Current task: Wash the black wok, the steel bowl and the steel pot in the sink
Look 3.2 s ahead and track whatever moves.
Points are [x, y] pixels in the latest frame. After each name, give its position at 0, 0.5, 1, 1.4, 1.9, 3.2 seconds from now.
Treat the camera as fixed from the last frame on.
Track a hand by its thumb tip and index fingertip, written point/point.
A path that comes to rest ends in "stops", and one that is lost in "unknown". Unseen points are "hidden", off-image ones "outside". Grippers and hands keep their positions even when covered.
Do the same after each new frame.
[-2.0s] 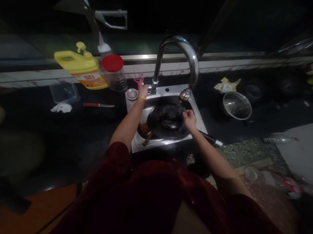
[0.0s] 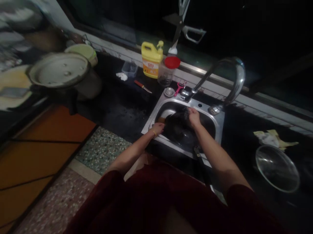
steel wool scrubber: [187, 112] [159, 68] [156, 59] [156, 60] [172, 84] hidden
left hand: [165, 124]/[165, 125] [146, 56]/[153, 53] [154, 54]/[162, 50] [153, 53]/[162, 51] [154, 56]/[158, 51] [162, 122]/[168, 121]
right hand: [189, 110]/[187, 111] [169, 67]/[160, 64] [160, 59]/[159, 54] [160, 59]/[159, 53] [175, 82]/[172, 79] [168, 132]/[164, 125]

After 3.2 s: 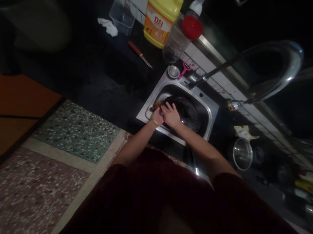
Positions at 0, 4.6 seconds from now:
left hand: [159, 107]/[167, 107] [167, 113]/[170, 111]
right hand: [166, 119]/[162, 112] [175, 138]/[168, 133]

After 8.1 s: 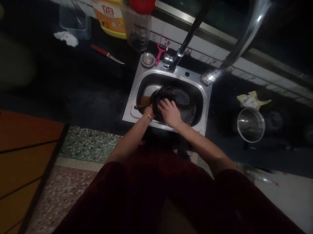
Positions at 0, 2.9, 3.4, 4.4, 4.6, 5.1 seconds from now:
black wok: hidden [163, 98] [171, 103] [183, 103] stops
steel wool scrubber: hidden hidden [167, 102] [178, 100] hidden hidden
right hand: [163, 114]/[158, 108] [148, 102]/[149, 87] [167, 112]/[159, 112] unknown

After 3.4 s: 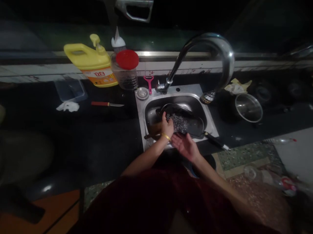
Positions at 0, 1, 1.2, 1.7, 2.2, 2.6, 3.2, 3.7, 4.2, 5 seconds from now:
black wok: [182, 122] [192, 118] [194, 118] [194, 118] [198, 117] [201, 118] [202, 123] [199, 115] [200, 115] [203, 114]
steel wool scrubber: [178, 123] [187, 117] hidden hidden hidden [196, 123] [197, 119] [196, 116] [198, 112] [202, 109]
left hand: [170, 119]/[164, 111] [186, 114]/[186, 108] [184, 111]/[183, 104] [187, 113]/[188, 106] [194, 116]/[197, 111] [195, 124]/[195, 122] [197, 125]/[199, 122] [196, 124]/[198, 121] [201, 114]/[199, 113] [203, 113]/[199, 114]

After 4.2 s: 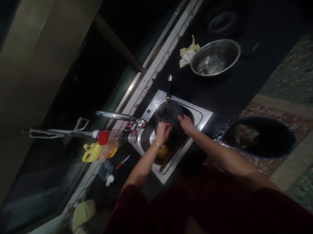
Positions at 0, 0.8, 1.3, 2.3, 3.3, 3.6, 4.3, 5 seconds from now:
steel wool scrubber: [166, 121] [166, 117] [172, 105] [169, 112] [164, 115] [165, 105] [164, 107] [165, 113]
left hand: [169, 120]/[169, 120] [169, 118]/[169, 120] [174, 113]/[172, 115] [171, 113]/[171, 115] [167, 115]/[166, 117] [165, 111]/[165, 112] [165, 113]/[164, 114] [166, 115]/[165, 116]

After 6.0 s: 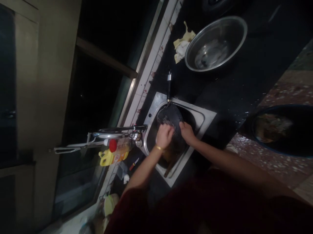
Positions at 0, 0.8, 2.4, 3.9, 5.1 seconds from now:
black wok: [170, 126] hidden [165, 138] [152, 144] [155, 138]
steel wool scrubber: [167, 123] [165, 125] [171, 154] hidden hidden
left hand: [172, 129]/[172, 132] [171, 137]/[171, 133] [171, 155]/[173, 153] unknown

